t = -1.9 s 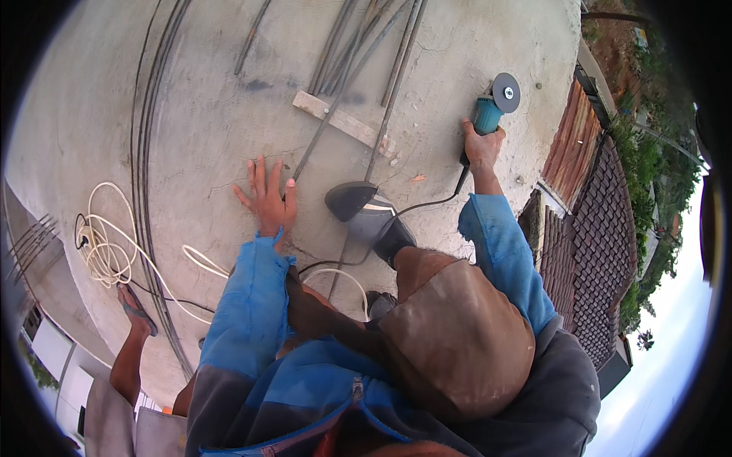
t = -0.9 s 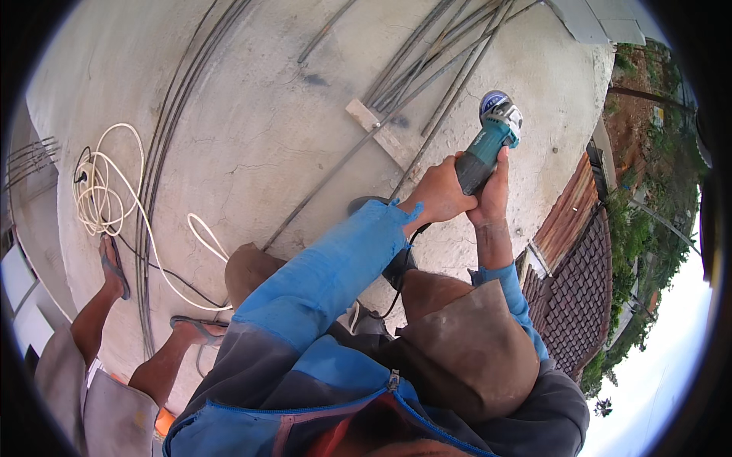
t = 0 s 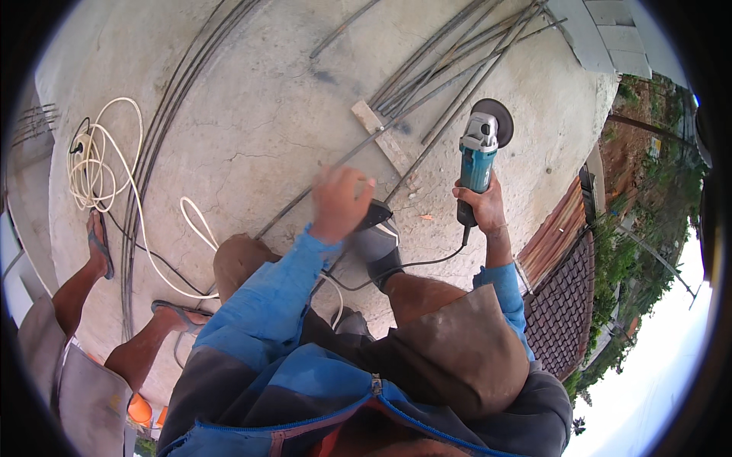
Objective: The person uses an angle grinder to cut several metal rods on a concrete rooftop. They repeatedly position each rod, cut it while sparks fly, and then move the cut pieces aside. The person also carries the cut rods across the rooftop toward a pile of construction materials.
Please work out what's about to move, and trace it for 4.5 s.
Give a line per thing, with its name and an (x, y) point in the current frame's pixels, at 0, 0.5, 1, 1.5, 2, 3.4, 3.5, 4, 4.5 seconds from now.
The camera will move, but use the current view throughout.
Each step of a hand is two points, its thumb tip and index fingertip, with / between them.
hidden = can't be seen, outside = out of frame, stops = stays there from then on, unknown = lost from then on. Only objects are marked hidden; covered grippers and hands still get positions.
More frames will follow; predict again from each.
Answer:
teal angle grinder: (478, 158) (424, 156) (418, 148) (421, 147) (423, 145) (425, 138) stops
left hand: (373, 186)/(363, 180) (307, 176)/(284, 152) (307, 175)/(287, 151) stops
right hand: (457, 190)/(466, 171) (424, 188)/(435, 162) (419, 180)/(431, 154) (421, 177)/(432, 152) (421, 175)/(433, 154) (423, 171)/(433, 148) stops

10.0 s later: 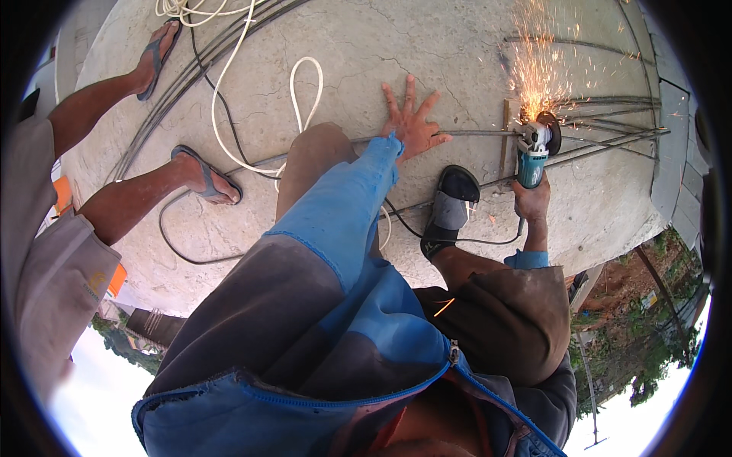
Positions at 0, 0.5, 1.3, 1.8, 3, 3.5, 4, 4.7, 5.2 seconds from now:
teal angle grinder: (532, 159) (532, 159) (534, 161) (545, 201) (526, 189) stops
right hand: (516, 182)/(527, 171) (516, 182)/(527, 170) (516, 181)/(528, 173) (526, 217)/(541, 212) (513, 210)/(527, 198) stops

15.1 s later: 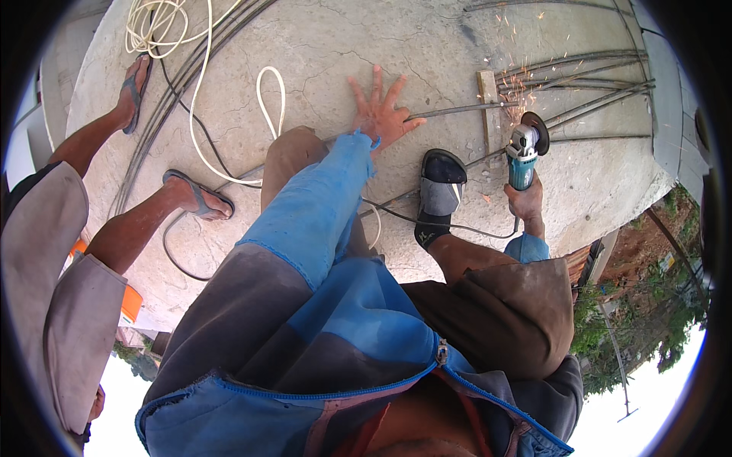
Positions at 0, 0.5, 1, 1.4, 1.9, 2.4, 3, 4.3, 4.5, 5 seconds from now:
teal angle grinder: (523, 161) (523, 161) (523, 161) (523, 160) (523, 161) (524, 162) (522, 162) (544, 192) (544, 198) (539, 210)
right hand: (509, 185)/(519, 173) (509, 185)/(519, 174) (509, 185)/(519, 173) (509, 184)/(519, 173) (509, 185)/(519, 174) (510, 186)/(521, 174) (510, 187)/(521, 176) (511, 197)/(522, 191) (512, 200)/(524, 196) (522, 211)/(533, 219)

